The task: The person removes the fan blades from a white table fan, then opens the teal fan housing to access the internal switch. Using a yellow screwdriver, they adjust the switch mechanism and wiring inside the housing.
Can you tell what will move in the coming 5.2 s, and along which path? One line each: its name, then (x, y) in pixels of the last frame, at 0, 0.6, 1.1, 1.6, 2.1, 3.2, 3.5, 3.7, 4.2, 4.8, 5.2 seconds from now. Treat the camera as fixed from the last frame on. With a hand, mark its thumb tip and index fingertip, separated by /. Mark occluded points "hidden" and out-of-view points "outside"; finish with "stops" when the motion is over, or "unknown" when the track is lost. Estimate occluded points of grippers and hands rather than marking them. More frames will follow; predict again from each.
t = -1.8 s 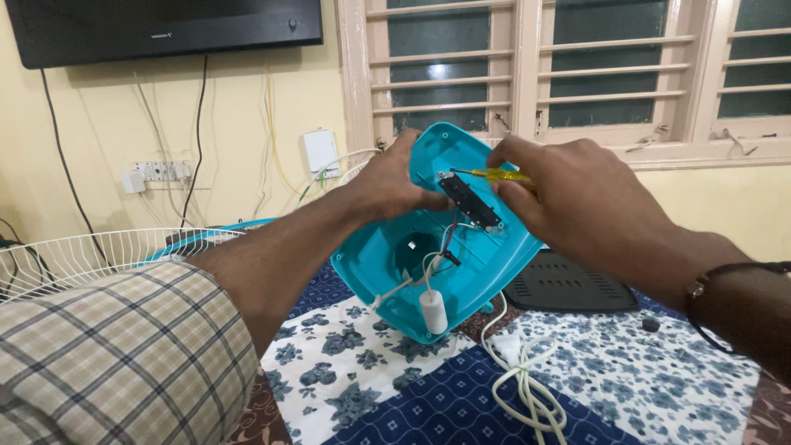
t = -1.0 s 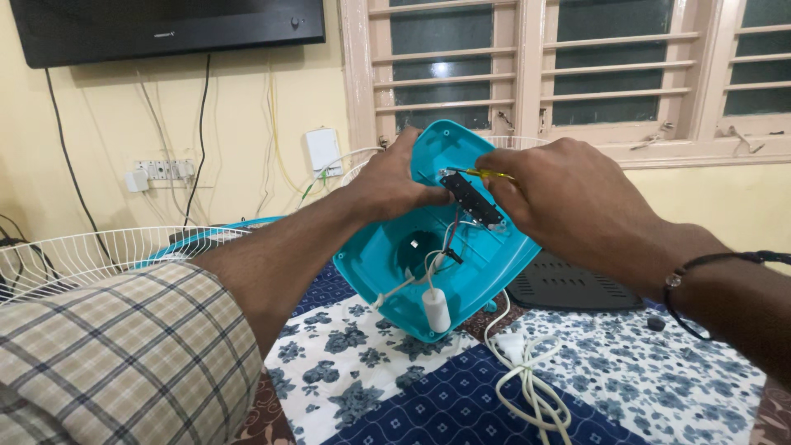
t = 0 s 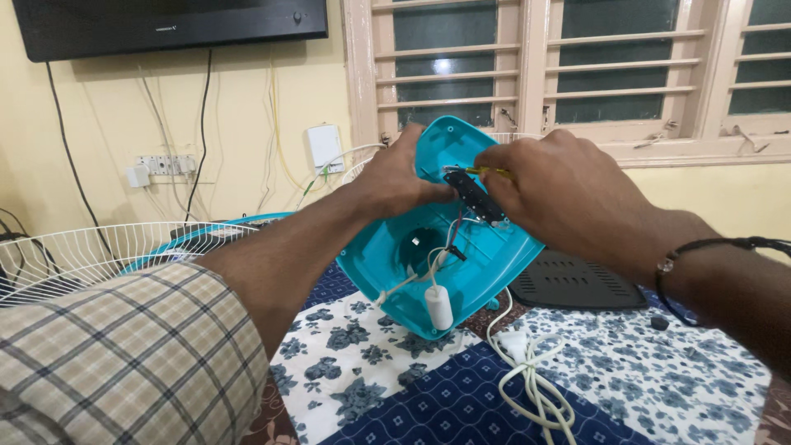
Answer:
yellow screwdriver: (489, 171) (475, 184) (481, 216) (512, 156) (499, 172) (484, 173) (476, 184) (481, 193) (527, 101) (487, 163) (487, 171)
left hand: (452, 201)/(429, 136) (447, 200)/(423, 135) (455, 194)/(435, 139) (464, 188)/(434, 143) (464, 191)/(432, 144) (464, 197)/(428, 140) stops
right hand: (487, 180)/(488, 176) (489, 179)/(477, 195) (504, 208)/(473, 227) (513, 168)/(526, 147) (492, 187)/(497, 174) (489, 171)/(502, 176) (486, 175)/(483, 192) (495, 189)/(507, 203) (525, 106)/(524, 88) (497, 183)/(485, 157) (493, 190)/(484, 167)

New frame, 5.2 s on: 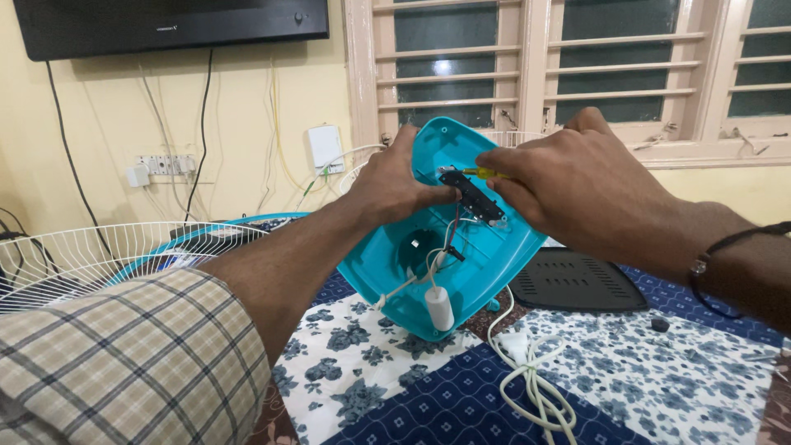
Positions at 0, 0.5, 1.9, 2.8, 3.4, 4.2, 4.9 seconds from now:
yellow screwdriver: (486, 173) (481, 172) (478, 192) (513, 144) (506, 168) (496, 171) (488, 185)
left hand: (459, 203)/(418, 139) (457, 201)/(423, 143) (446, 203)/(408, 140) (467, 191)/(428, 144) (472, 197)/(429, 143) stops
right hand: (492, 192)/(483, 169) (487, 181)/(493, 180) (494, 179)/(468, 203) (518, 164)/(507, 136) (507, 183)/(497, 163) (507, 177)/(503, 167) (501, 175)/(488, 196)

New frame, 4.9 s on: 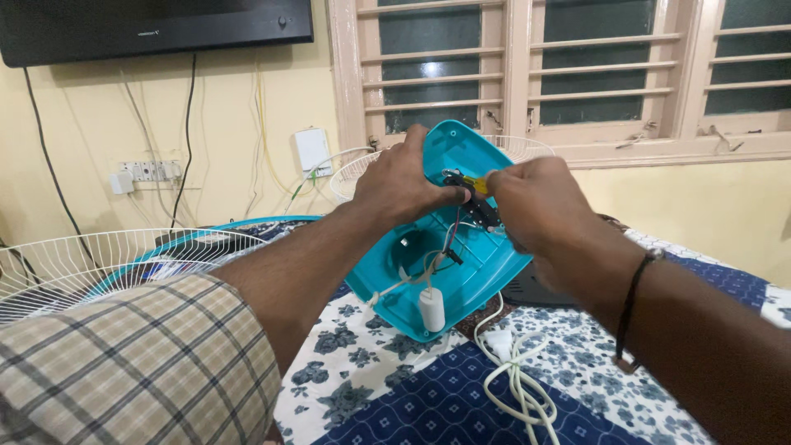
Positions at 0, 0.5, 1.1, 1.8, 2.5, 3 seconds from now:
yellow screwdriver: (480, 185) (500, 191) (497, 166) (478, 167) (486, 182) (498, 200)
right hand: (492, 175)/(479, 196) (532, 185)/(509, 200) (499, 183)/(490, 161) (482, 169)/(486, 168) (498, 175)/(492, 191) (528, 197)/(484, 210)

